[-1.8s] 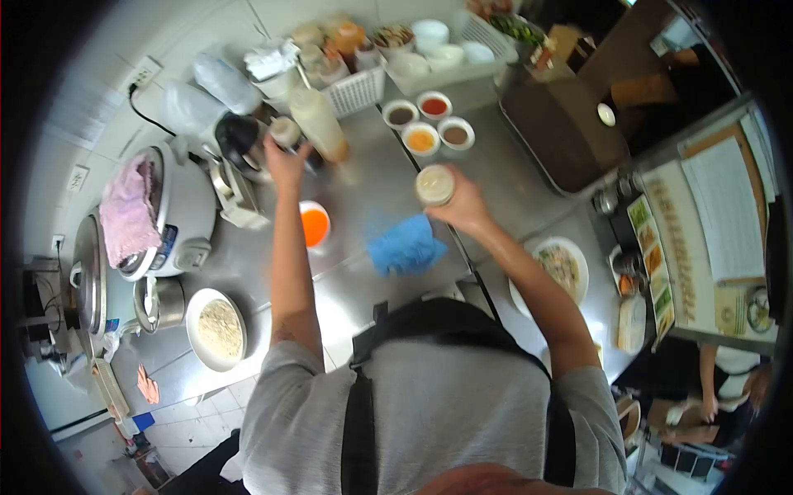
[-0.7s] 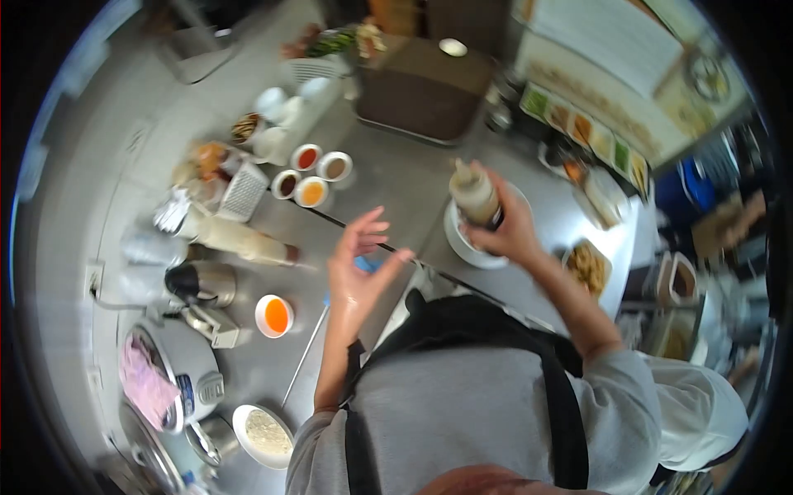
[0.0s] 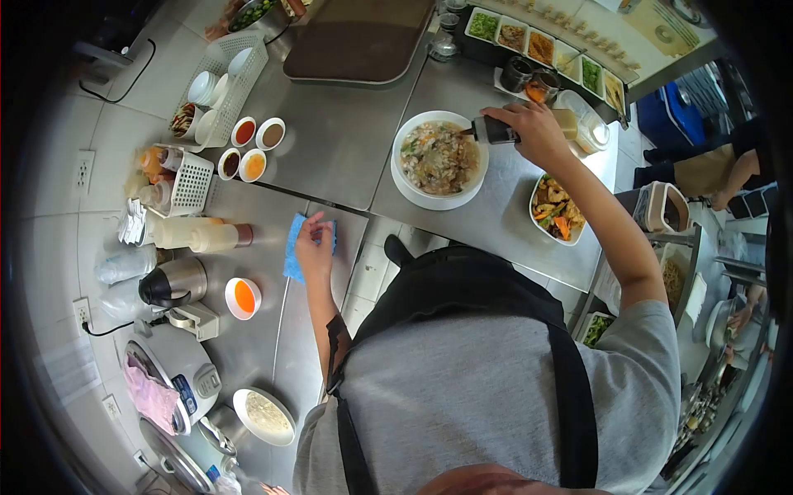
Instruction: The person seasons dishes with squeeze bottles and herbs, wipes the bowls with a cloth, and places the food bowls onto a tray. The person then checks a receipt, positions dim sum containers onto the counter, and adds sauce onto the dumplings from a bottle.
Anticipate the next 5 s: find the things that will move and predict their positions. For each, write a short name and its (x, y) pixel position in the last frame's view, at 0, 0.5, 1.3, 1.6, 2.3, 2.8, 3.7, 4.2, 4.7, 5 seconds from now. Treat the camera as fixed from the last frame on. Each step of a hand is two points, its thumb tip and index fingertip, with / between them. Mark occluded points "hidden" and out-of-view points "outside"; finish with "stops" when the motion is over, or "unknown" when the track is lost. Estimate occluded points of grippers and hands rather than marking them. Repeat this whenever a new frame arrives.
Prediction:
squeeze bottle with dark sauce: (520, 127) (450, 109) (235, 228) stops
blue cloth: (301, 249) (301, 249) (291, 253) (404, 108) (566, 161) (612, 218) (601, 216) (602, 210) (608, 221) (600, 204)
left hand: (328, 225)/(322, 215) (276, 247)/(269, 237) (287, 230)/(277, 220) (412, 162)/(410, 126) (557, 167)/(551, 166) (538, 162)/(529, 159) (543, 167)/(539, 163) (528, 181)/(519, 183) (561, 165)/(557, 161) (549, 166)/(545, 162)
right hand: (524, 130)/(488, 111) (451, 137)/(430, 87) (268, 233)/(265, 204) (426, 116)/(426, 106) (567, 168)/(563, 161) (611, 203)/(614, 202) (577, 187)/(578, 182) (581, 220)/(582, 213) (579, 186)/(582, 180) (585, 209)/(589, 210)

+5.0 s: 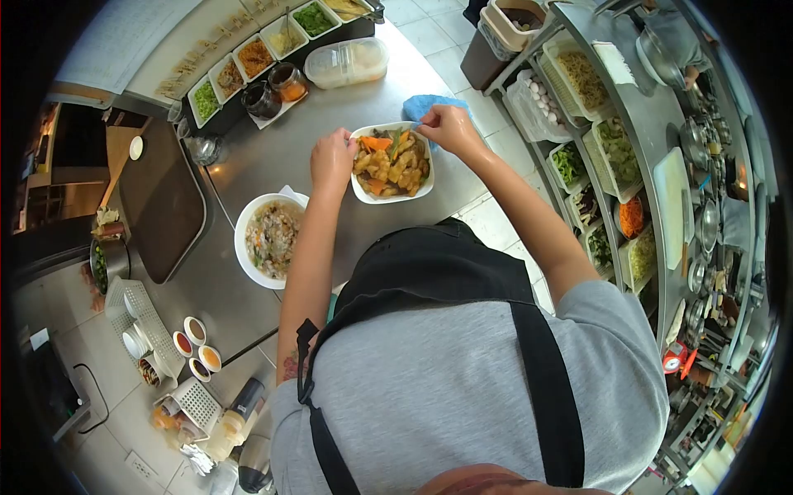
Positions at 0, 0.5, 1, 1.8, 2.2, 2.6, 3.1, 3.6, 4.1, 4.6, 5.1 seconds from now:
blue cloth: (429, 110) (450, 146) (451, 156) (418, 211) (417, 196) (386, 183) (384, 196) (392, 187) stops
square white bowl of stir-fry: (392, 162) (394, 162) (392, 160) (404, 150) (363, 136) (359, 128) stops
left hand: (353, 141)/(347, 140) (355, 167)/(348, 163) (359, 174)/(356, 169) (367, 175)/(374, 169) (344, 168)/(345, 165) (380, 185)/(401, 185) (355, 189)/(344, 183) (362, 207)/(363, 189) (360, 204)/(361, 186) stops
right hand: (420, 131)/(426, 126) (453, 143)/(460, 144) (452, 173)/(456, 161) (415, 166)/(391, 177) (434, 198)/(424, 200) (398, 198)/(398, 192) (459, 176)/(448, 160) (325, 41)/(318, 35) (295, 10)/(294, 7) (321, 7)/(318, 9) (311, 16)/(318, 4)

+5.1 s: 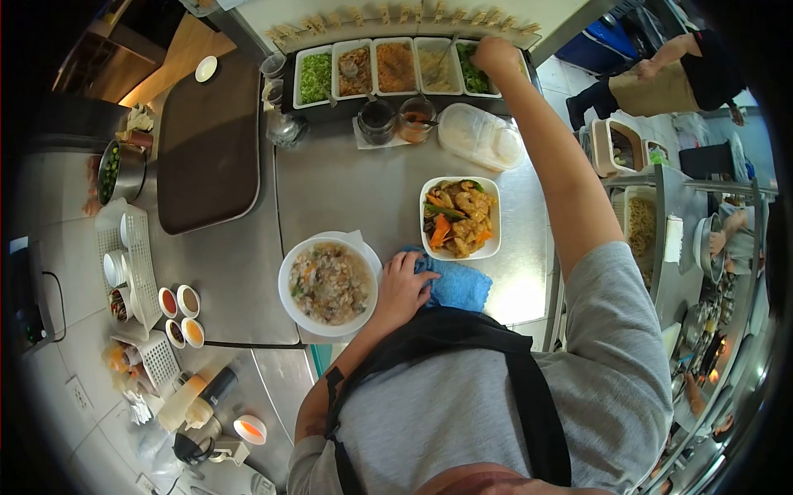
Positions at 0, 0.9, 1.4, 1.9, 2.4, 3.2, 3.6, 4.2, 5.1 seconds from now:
right hand: (473, 58)/(485, 49) (492, 54)/(501, 52) (483, 57)/(488, 49) (482, 56)/(493, 55) (498, 48)/(494, 39) (485, 55)/(485, 50) (462, 52)/(467, 49) (474, 49)/(479, 46) (506, 30)/(514, 33)

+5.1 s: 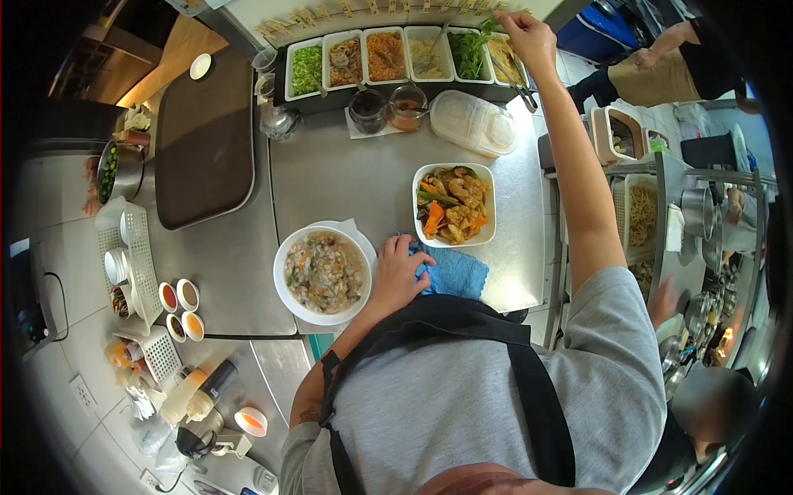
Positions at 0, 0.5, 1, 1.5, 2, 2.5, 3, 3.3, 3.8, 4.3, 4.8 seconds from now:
squeeze bottle with a little amber oil: (187, 395) (187, 395) (187, 395) (187, 395) (187, 395) (187, 395) (187, 395) (187, 395) (187, 395) (199, 454) (447, 344)
blue cloth: (452, 271) (452, 271) (452, 271) (452, 271) (452, 271) (452, 271) (452, 271) (420, 304) (419, 242) (410, 317) (448, 314)
green herb sprig: hidden hidden hidden (493, 28) (499, 157) (459, 192) (464, 220) stops
right hand: (495, 15)/(504, 19) (466, 39)/(465, 33) (456, 48)/(455, 41) (500, 18)/(499, 19) (505, 146)/(493, 149) (460, 175)/(465, 169) (553, 194)/(561, 179) (459, 289)/(463, 282) (435, 284)/(435, 272) (386, 377)/(358, 365) (453, 350)/(453, 305)

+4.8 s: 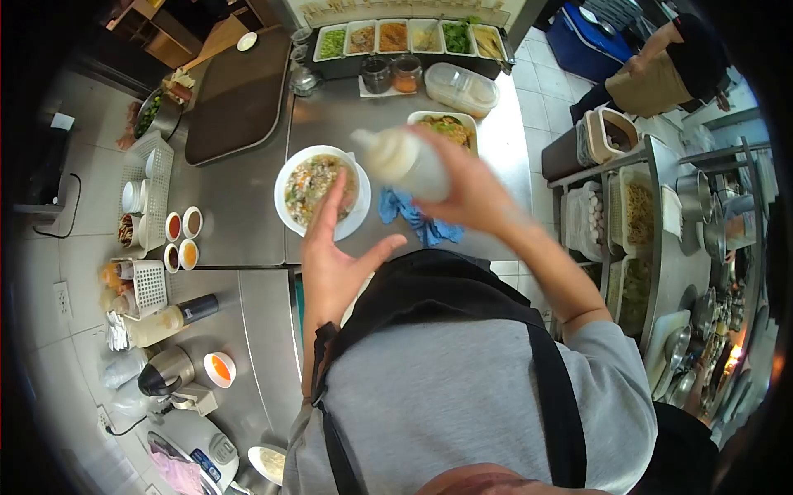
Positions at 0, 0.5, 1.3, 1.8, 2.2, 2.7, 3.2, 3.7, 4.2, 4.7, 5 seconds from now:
squeeze bottle with a little amber oil: (409, 163) (526, 133) (392, 225) (344, 260) (295, 302) (208, 359) (183, 350) stops
blue cloth: (419, 217) (419, 217) (425, 199) (506, 138) (560, 124) (480, 208) stops
left hand: (396, 230)/(349, 176) (407, 253)/(397, 226) (408, 237)/(368, 213) (359, 270)/(313, 258) (316, 292)/(276, 292) (205, 355)/(198, 369) (175, 348)/(170, 361) (169, 360)/(156, 383) (151, 337)/(134, 347) (180, 293)/(161, 292) (190, 272)/(171, 267)
right hand: (422, 207)/(413, 127) (525, 133)/(497, 119) (448, 237)/(432, 209) (525, 137)/(525, 135) (575, 113)/(577, 119) (486, 185)/(485, 169) (484, 158)/(474, 156) (474, 151)/(463, 159) (453, 142)/(446, 145) (481, 112)/(476, 114) (487, 3)/(494, 12)

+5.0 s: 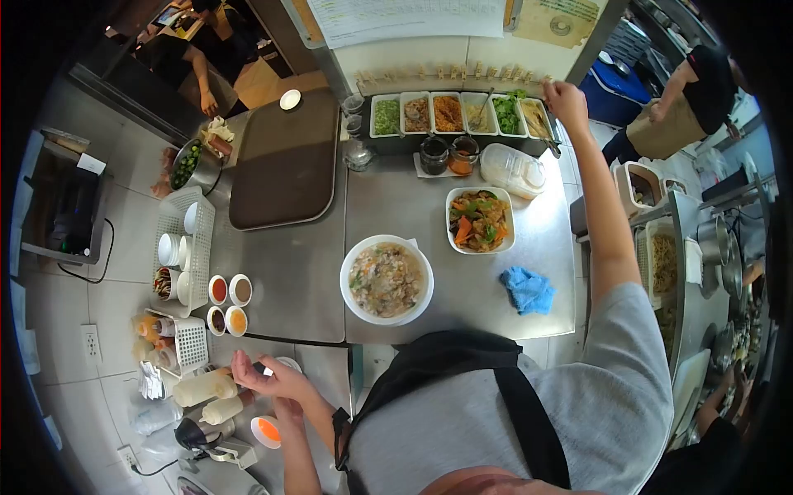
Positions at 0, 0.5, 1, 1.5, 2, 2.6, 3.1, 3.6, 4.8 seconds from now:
square white bowl of stir-fry: (480, 220) (480, 220) (480, 220) (480, 220) (479, 227) (485, 242) (417, 212) (284, 171) (226, 226)
green herb sprig: (488, 231) (488, 231) (488, 231) (488, 231) (488, 231) (491, 257) (425, 228) (289, 178) (232, 225)
wooden clothespin: hidden hidden hidden (511, 183) (473, 179) (468, 197) (383, 161) (256, 150) (205, 204)
stack of small white bowls: (285, 369) (285, 369) (285, 369) (285, 369) (285, 369) (285, 369) (285, 369) (285, 369) (216, 402)
left hand: (259, 358)/(239, 353) (272, 359)/(245, 356) (269, 342)/(249, 327) (447, 279)/(442, 264) (454, 245)/(451, 239) (455, 260)/(452, 254) (380, 240)/(389, 230) (267, 187)/(276, 189) (265, 364)/(231, 350)
right hand: (542, 85)/(546, 93) (518, 67)/(516, 62) (529, 59)/(531, 59) (525, 178)/(524, 172) (478, 174)/(475, 169) (470, 182)/(464, 178) (503, 125)/(491, 113) (569, 188)/(560, 180) (268, 346)/(270, 334)

